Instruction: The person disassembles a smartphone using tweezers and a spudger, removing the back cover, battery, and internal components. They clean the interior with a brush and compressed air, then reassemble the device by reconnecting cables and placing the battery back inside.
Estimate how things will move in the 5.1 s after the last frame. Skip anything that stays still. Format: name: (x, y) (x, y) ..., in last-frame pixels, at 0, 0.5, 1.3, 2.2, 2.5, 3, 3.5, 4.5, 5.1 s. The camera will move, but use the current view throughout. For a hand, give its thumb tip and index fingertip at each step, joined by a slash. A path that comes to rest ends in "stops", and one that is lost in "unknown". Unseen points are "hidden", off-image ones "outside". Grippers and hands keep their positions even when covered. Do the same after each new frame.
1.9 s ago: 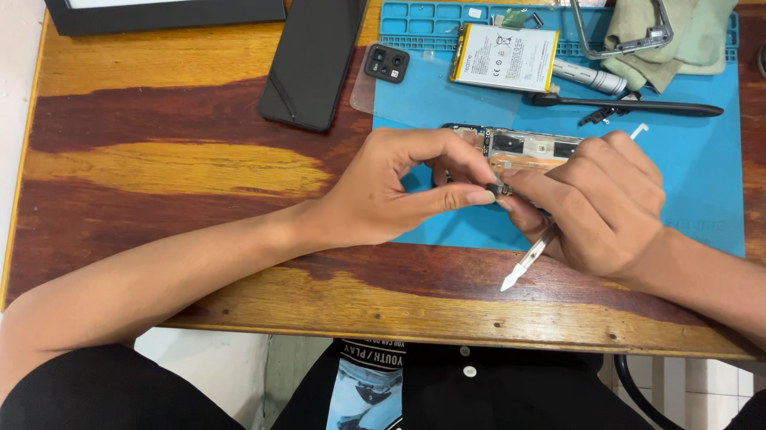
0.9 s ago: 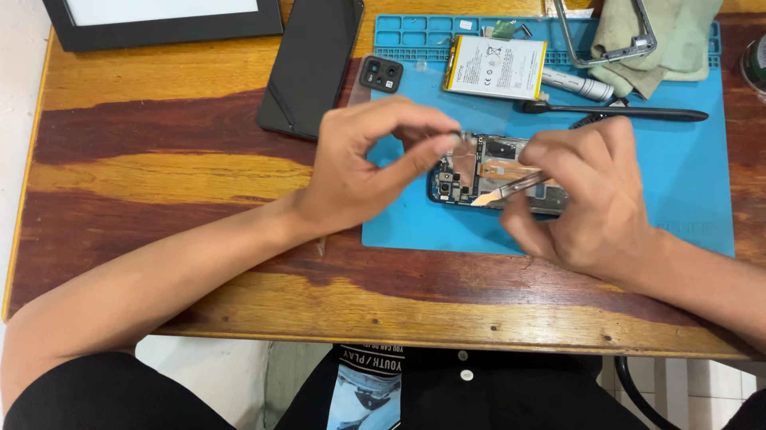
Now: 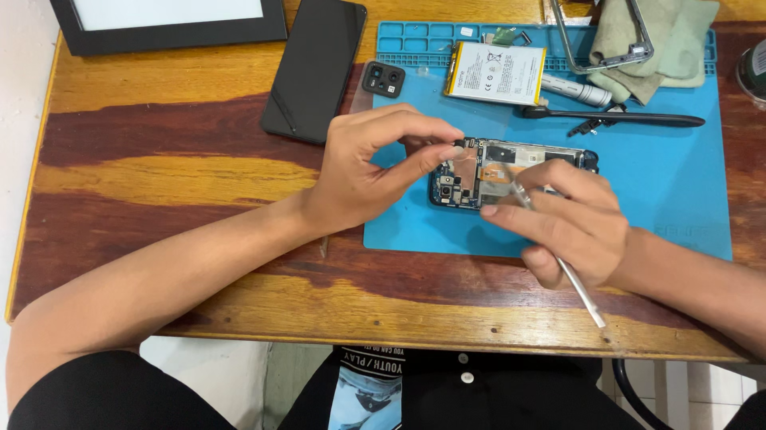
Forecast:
thin metal pry tool: (553, 248) (545, 237) (540, 230) (537, 238) (533, 239) (526, 240) (525, 236) (529, 228) (556, 189)
tiny black camera module: (462, 143) (463, 145) (460, 156) (455, 159) (456, 161) (455, 158) (455, 155) (457, 147) (461, 145)
left hand: (450, 154)/(455, 133) (449, 150)/(455, 132) (448, 156)/(458, 147) (447, 157)/(452, 149) (447, 159)/(452, 150) (447, 157)/(452, 150) (445, 158)/(454, 148) (442, 151)/(454, 143) (449, 154)/(447, 149)
right hand: (513, 236)/(484, 207) (506, 201)/(497, 175) (503, 197)/(493, 171) (501, 211)/(488, 184) (497, 208)/(481, 187) (496, 206)/(477, 188) (499, 202)/(477, 183) (497, 198)/(482, 170) (530, 176)/(511, 143)

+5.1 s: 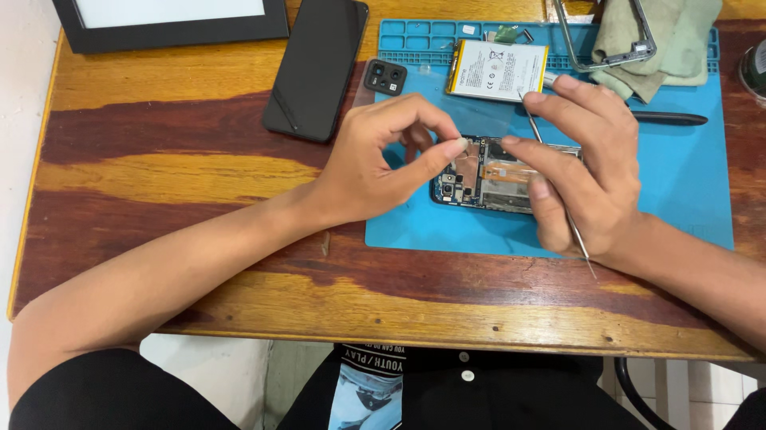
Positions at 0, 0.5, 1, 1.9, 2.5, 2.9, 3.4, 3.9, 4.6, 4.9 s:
thin metal pry tool: (559, 186) (541, 196) (535, 202) (539, 189) (530, 196) stops
tiny black camera module: (463, 142) (476, 166) (475, 168) (449, 158) hidden hidden hidden hidden hidden hidden
left hand: (451, 151)/(449, 146) (470, 175)/(466, 178) (463, 183)/(470, 162) (442, 169)/(442, 153) (445, 201)/(440, 154) (447, 202)/(445, 160) (448, 195)/(447, 156) stops
right hand: (533, 173)/(514, 140) (478, 184)/(494, 160) (483, 170)/(489, 163) (490, 169)/(495, 167) (475, 198)/(466, 158) (473, 208)/(471, 160) stops

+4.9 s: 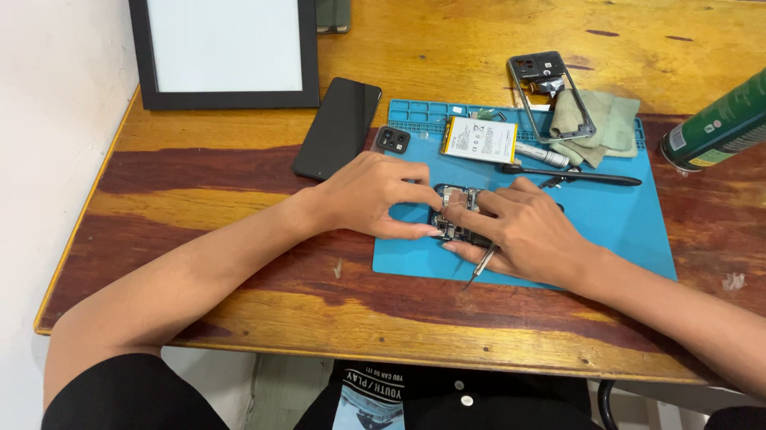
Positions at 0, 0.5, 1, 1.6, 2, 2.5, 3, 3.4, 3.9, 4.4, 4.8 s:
thin metal pry tool: (496, 242) (502, 248) (500, 243) (501, 243) (497, 246) (502, 245) (536, 179) (537, 231) (565, 185) (553, 186) (515, 189)
white phone battery with yellow edges: (480, 140) (480, 140) (480, 140) (480, 140) (480, 140) (480, 140) (478, 136) (460, 173) (429, 147) (439, 164) (442, 167)
left hand: (431, 235)/(430, 208) (433, 233)/(431, 207) (433, 233)/(428, 207) (435, 234)/(432, 208) (434, 233)/(435, 203) (435, 234)/(432, 211) (435, 215)/(420, 201) (442, 181)/(450, 183) (437, 165)/(456, 148) (442, 183)/(457, 157) (447, 180)/(461, 166)
right hand: (451, 248)/(448, 211) (454, 247)/(450, 207) (456, 246)/(448, 214) (458, 245)/(451, 211) (455, 249)/(447, 214) (458, 246)/(454, 204) (501, 165)/(501, 139) (517, 188)/(506, 160) (512, 176)/(517, 149) (524, 169)/(508, 183) (507, 175)/(491, 176)

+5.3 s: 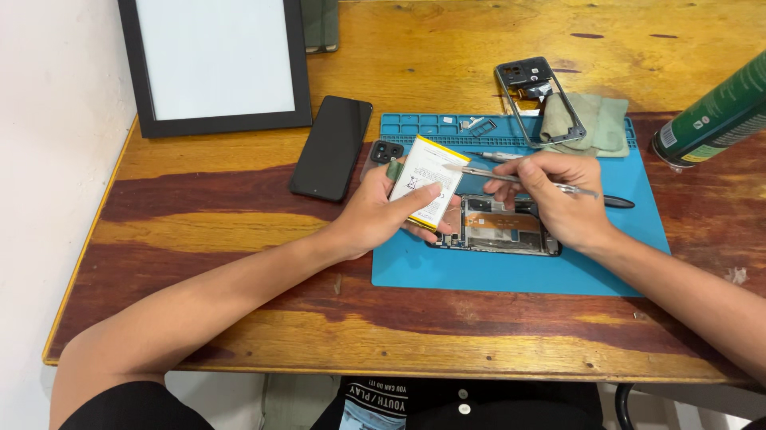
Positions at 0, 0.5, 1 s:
thin metal pry tool: (523, 180) (541, 176) (518, 204)
right hand: (521, 165)/(499, 173) (507, 190)/(511, 161) (485, 209)/(487, 186)

